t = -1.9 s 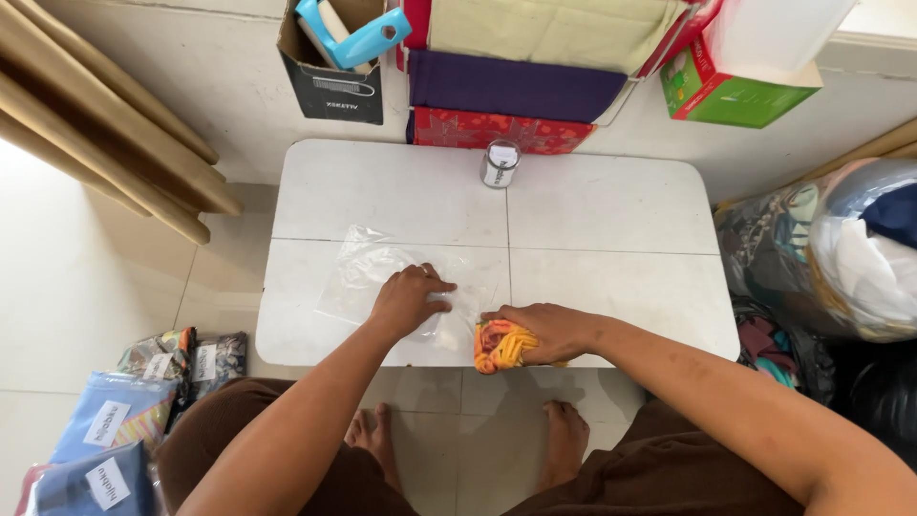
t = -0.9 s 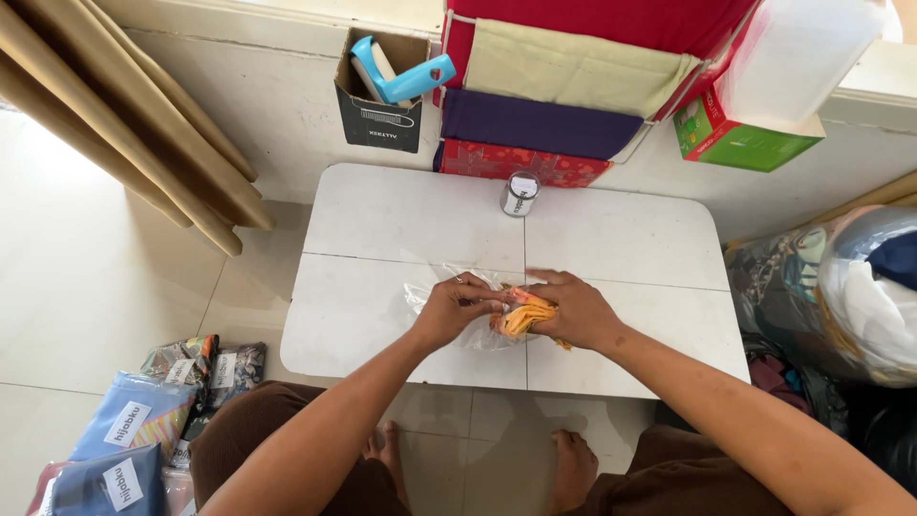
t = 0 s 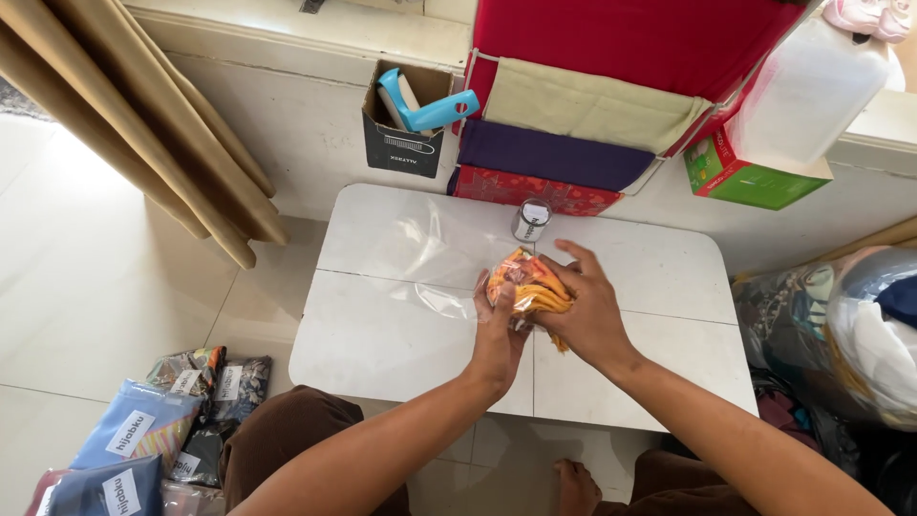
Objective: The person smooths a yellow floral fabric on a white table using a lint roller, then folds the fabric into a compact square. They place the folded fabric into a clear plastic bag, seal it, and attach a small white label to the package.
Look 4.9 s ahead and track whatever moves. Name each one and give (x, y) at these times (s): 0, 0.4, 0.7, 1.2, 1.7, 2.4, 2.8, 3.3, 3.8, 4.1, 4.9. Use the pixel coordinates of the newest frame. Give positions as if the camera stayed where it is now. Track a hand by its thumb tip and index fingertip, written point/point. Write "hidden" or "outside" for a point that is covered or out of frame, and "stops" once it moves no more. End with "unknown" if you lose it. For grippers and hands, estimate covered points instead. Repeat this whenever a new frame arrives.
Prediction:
yellow floral fabric: (530, 288) (542, 315) (538, 312) (531, 300) (523, 294) (519, 286) (504, 305) (496, 295) (488, 305) (494, 299) (544, 280)
clear plastic bag: (466, 268) (501, 275) (495, 276) (483, 257) (493, 256) (490, 251) (479, 277) (479, 286) (479, 286) (483, 278) (524, 299)
left hand: (509, 278)/(485, 265) (490, 280)/(522, 285) (498, 283)/(510, 284) (488, 264)/(500, 263) (510, 311)/(494, 274) (495, 269)/(481, 259) (461, 259)/(474, 261) (441, 256)/(469, 272) (434, 250)/(503, 265) (454, 247)/(506, 245) (518, 289)/(454, 239)
right hand: (521, 316)/(540, 258) (542, 307)/(541, 278) (556, 291)/(548, 275) (545, 282)/(557, 273) (554, 284)/(554, 256) (493, 336)/(524, 245) (497, 348)/(484, 290) (498, 335)/(497, 268) (521, 358)/(498, 300) (497, 362)/(493, 283) (584, 287)/(579, 298)

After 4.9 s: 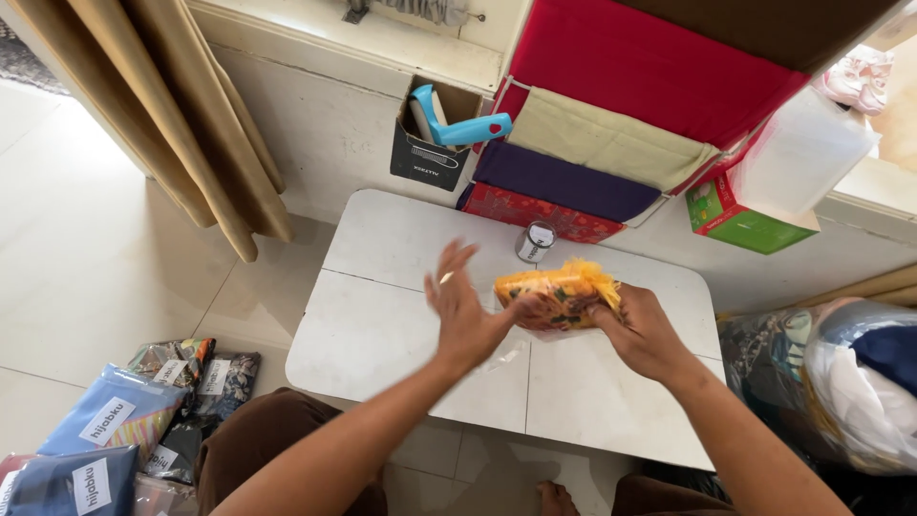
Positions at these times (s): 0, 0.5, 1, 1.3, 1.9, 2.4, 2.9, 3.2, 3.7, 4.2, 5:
yellow floral fabric: (557, 297) (565, 325) (559, 296) (558, 285) (562, 277) (549, 293) (545, 302) (543, 302) (542, 298) (534, 319) (557, 282)
clear plastic bag: (547, 311) (563, 336) (547, 325) (556, 304) (555, 298) (540, 314) (545, 309) (544, 306) (546, 300) (545, 313) (586, 246)
left hand: (536, 303)/(478, 249) (553, 364)/(557, 322) (545, 329)/(549, 297) (550, 312)/(550, 280) (545, 299)/(542, 273) (544, 298)/(536, 288) (547, 288)/(545, 282) (548, 291)/(543, 285) (549, 287)/(539, 280) (554, 286)/(551, 278) (548, 302)/(534, 273)
right hand: (597, 307)/(590, 317) (579, 352)/(602, 348) (601, 347)/(642, 225) (603, 297)/(600, 283) (603, 294)/(600, 271) (579, 322)/(592, 295) (583, 321)/(583, 313) (593, 314)/(589, 306) (581, 328)/(633, 222) (565, 342)/(574, 257) (564, 321)/(575, 269)

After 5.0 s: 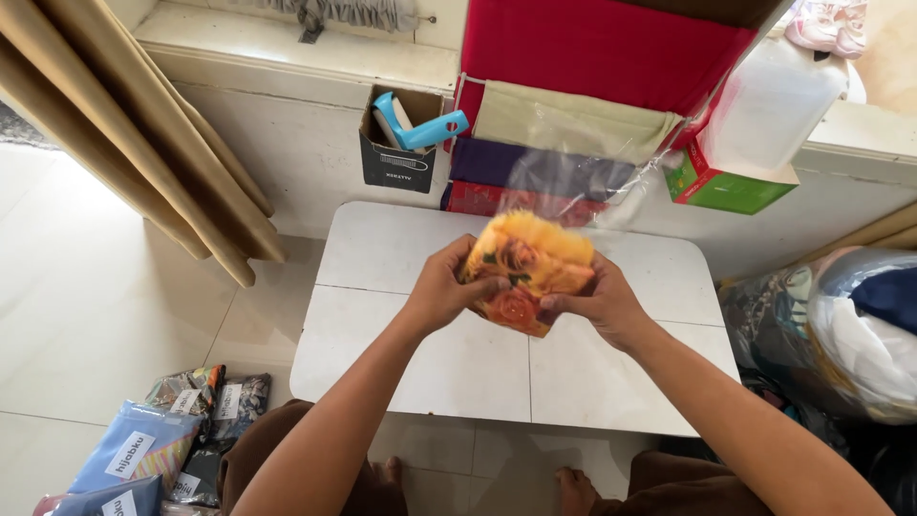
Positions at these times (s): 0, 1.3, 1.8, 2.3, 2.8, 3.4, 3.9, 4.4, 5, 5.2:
yellow floral fabric: (527, 271) (517, 277) (461, 295) (468, 311) (469, 384) (493, 339) (516, 308) stops
clear plastic bag: (550, 232) (520, 226) (490, 298) (496, 319) (488, 363) (517, 312) (523, 277) (521, 291) (523, 288) (523, 280)
left hand: (517, 292)/(501, 266) (507, 279)/(510, 268) (469, 358)/(478, 291) (466, 310)/(468, 286) (467, 340)/(457, 315) (476, 318)/(485, 287) (498, 274)/(507, 285) (492, 279)/(498, 278) stops
right hand: (541, 309)/(547, 256) (530, 320)/(529, 295) (583, 382)/(576, 345) (576, 371)/(573, 347) (581, 368)/(579, 347) (568, 285)/(601, 264) (554, 307)/(554, 278) (562, 294)/(560, 289) (573, 279)/(571, 269) (579, 272)/(577, 261)

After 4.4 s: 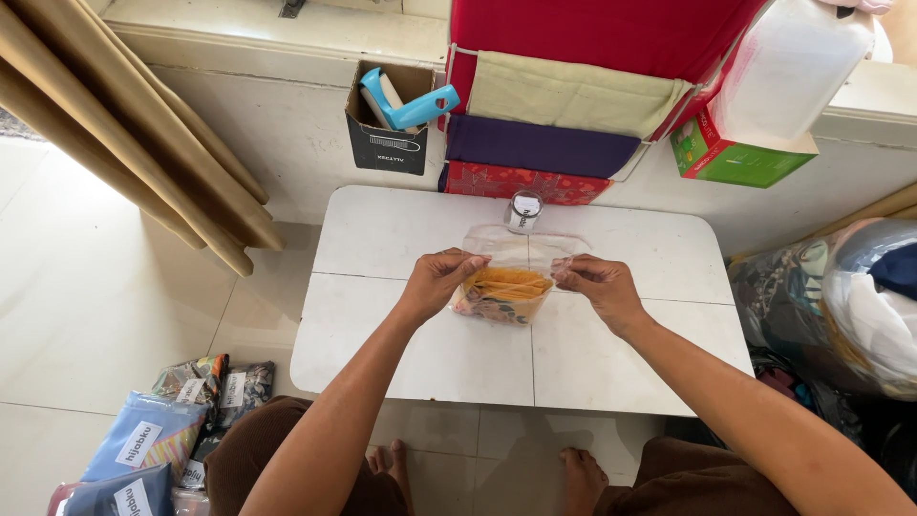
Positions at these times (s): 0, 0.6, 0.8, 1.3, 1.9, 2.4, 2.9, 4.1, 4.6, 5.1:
yellow floral fabric: (504, 292) (506, 288) (505, 286) (514, 287) (499, 298) (502, 297) (505, 298) (406, 305) stops
clear plastic bag: (514, 272) (516, 270) (515, 261) (522, 269) (510, 279) (512, 269) (514, 265) (439, 320) (439, 307) (439, 303)
small white hijabku label: hidden hidden hidden hidden hidden hidden hidden hidden (511, 201) (540, 204)
left hand: (484, 262)/(490, 260) (486, 261)/(491, 254) (487, 263)/(491, 255) (482, 263)/(481, 248) (491, 298)/(480, 228) (480, 268)/(482, 280) (484, 273)/(484, 261) (468, 381)/(474, 337) (447, 316)/(443, 289) (512, 366)/(485, 335)
right hand: (558, 275)/(556, 269) (568, 259)/(566, 249) (574, 252)/(571, 240) (579, 257)/(582, 248) (544, 280)/(545, 281) (557, 267)/(548, 276) (549, 274)/(550, 266) (532, 212)/(532, 205) (517, 202)/(516, 200) (549, 200)/(549, 191)

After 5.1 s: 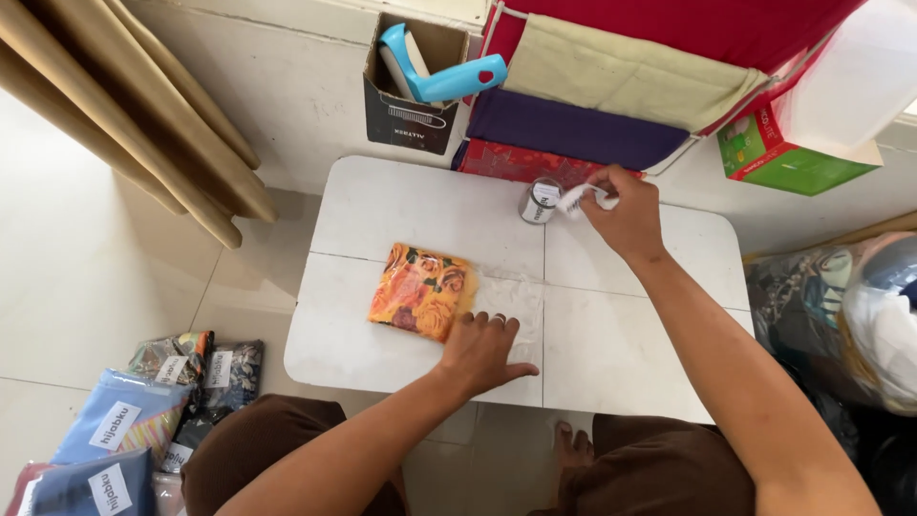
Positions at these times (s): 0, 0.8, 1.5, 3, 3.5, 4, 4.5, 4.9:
small white hijabku label: (576, 198) (558, 325) (528, 307) (527, 298) (513, 303) (504, 315) (503, 301) (496, 310)
left hand: (533, 372)/(504, 335) (525, 339)/(519, 343) (531, 349)/(523, 351) (541, 332)/(525, 333) (538, 332)/(525, 331) (541, 358)/(531, 354) (513, 362)/(523, 320) (525, 375)/(529, 324)
right hand: (586, 194)/(588, 185) (553, 321)/(554, 320) (527, 296)/(521, 295) (520, 290)/(519, 293) (537, 323)/(521, 310) (532, 320)/(508, 301) (527, 317)/(509, 285) (511, 312)/(503, 295)

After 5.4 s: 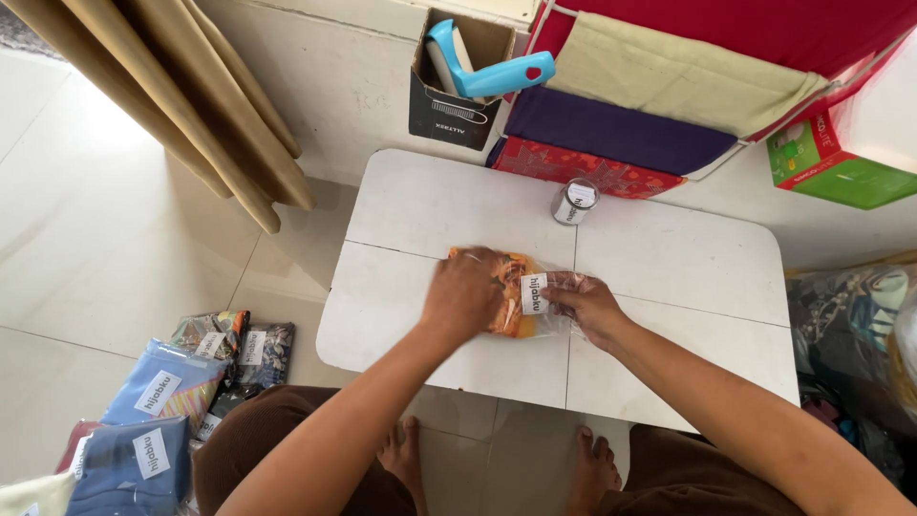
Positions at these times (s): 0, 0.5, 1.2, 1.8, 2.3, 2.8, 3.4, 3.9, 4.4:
yellow floral fabric: (499, 292) (505, 302) (535, 278) (547, 284) (541, 283) (516, 246) (592, 270) (561, 310) (557, 301)
clear plastic bag: (520, 295) (527, 303) (557, 281) (566, 286) (559, 285) (561, 240) (650, 215) (581, 273) (566, 269)
small white hijabku label: (534, 294) (541, 297) (565, 288) (564, 294) (545, 294) (513, 255) (579, 289) (559, 321) (548, 314)
left hand: (499, 287)/(493, 263) (490, 305)/(463, 276) (511, 273)/(511, 246) (525, 277)/(527, 251) (546, 309)/(524, 252) (511, 274)/(483, 221) (502, 269)/(534, 218) (529, 270)/(533, 258) (519, 258)/(519, 259)
right hand: (542, 294)/(543, 281) (535, 302)/(541, 288) (571, 294)/(569, 274) (570, 297)/(571, 286) (570, 292)/(564, 278) (674, 257)/(667, 224) (634, 282)/(645, 242) (586, 319)/(581, 284) (615, 278)/(607, 274)

